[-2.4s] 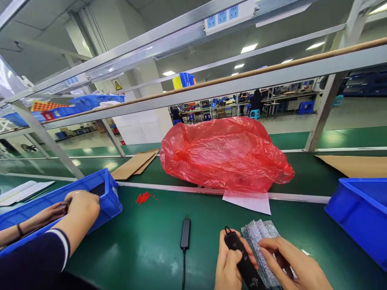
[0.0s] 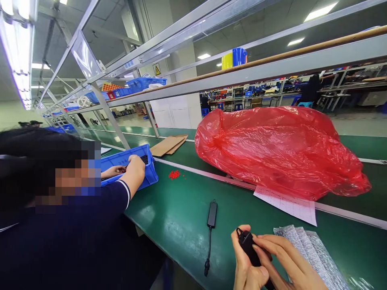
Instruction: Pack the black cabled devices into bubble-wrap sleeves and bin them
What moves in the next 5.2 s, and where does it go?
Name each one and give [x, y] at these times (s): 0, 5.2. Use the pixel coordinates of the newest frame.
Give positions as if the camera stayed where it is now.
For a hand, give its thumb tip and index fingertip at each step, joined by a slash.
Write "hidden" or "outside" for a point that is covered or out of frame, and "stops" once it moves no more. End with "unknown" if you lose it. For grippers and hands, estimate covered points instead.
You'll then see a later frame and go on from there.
black cabled device: [250, 250] [265, 250]
left hand: [260, 258]/[244, 230] [274, 283]/[280, 282]
right hand: [261, 255]/[253, 243] [276, 274]/[267, 265]

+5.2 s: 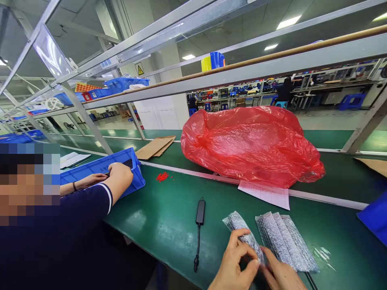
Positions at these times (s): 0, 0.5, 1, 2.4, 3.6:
black cabled device: [247, 238] [252, 234] [259, 228] [259, 228] hidden
black cabled device: [201, 212] [201, 210] [218, 210] [223, 228] [227, 231]
bubble-wrap sleeve: [244, 234] [250, 231] [258, 227] [258, 227] hidden
left hand: [255, 266]/[259, 265] [204, 214]/[202, 209] [222, 206]/[222, 205] [220, 213]/[223, 213] [214, 216]/[226, 212]

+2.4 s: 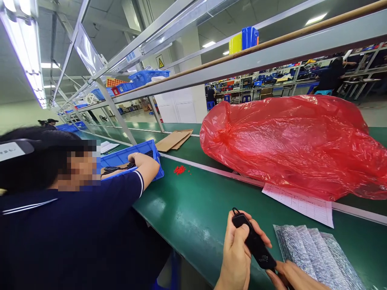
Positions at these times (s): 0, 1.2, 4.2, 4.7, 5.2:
black cabled device: [253, 241] [258, 247] hidden hidden [254, 250]
bubble-wrap sleeve: hidden hidden [223, 218] [221, 219] [230, 223]
left hand: [247, 221]/[249, 220] [240, 223]/[253, 220] [235, 243]/[231, 237] [232, 232]/[232, 236] [242, 240]/[242, 245]

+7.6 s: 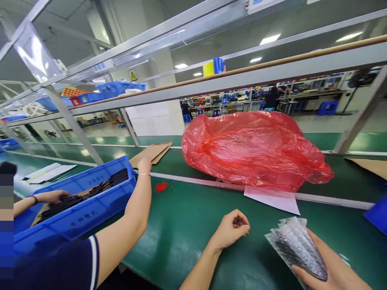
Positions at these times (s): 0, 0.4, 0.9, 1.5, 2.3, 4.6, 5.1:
left hand: [252, 230]/[248, 226] [260, 234]/[252, 233] outside outside outside [212, 225]/[203, 211] unknown

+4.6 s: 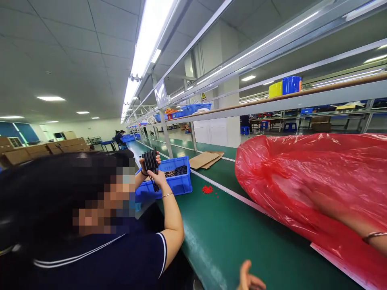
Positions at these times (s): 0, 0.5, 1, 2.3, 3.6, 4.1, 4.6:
large red plastic bag: [320, 189] [320, 189] [320, 189] [343, 173] [361, 192] stops
printed paper sheet: [345, 267] [345, 267] [345, 267] [370, 255] [368, 260] stops
black cabled device: hidden hidden hidden hidden hidden [297, 266] [328, 278]

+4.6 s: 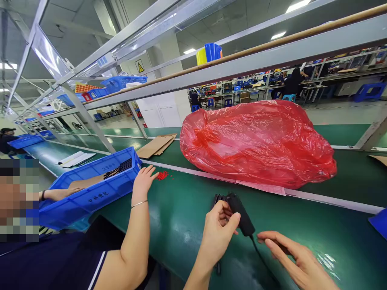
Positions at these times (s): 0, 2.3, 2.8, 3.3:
black cabled device: [241, 214] [237, 247] [238, 249] [243, 250]
left hand: [236, 210]/[234, 214] [233, 229]/[241, 236] [236, 231]/[244, 240] [240, 236]/[245, 233]

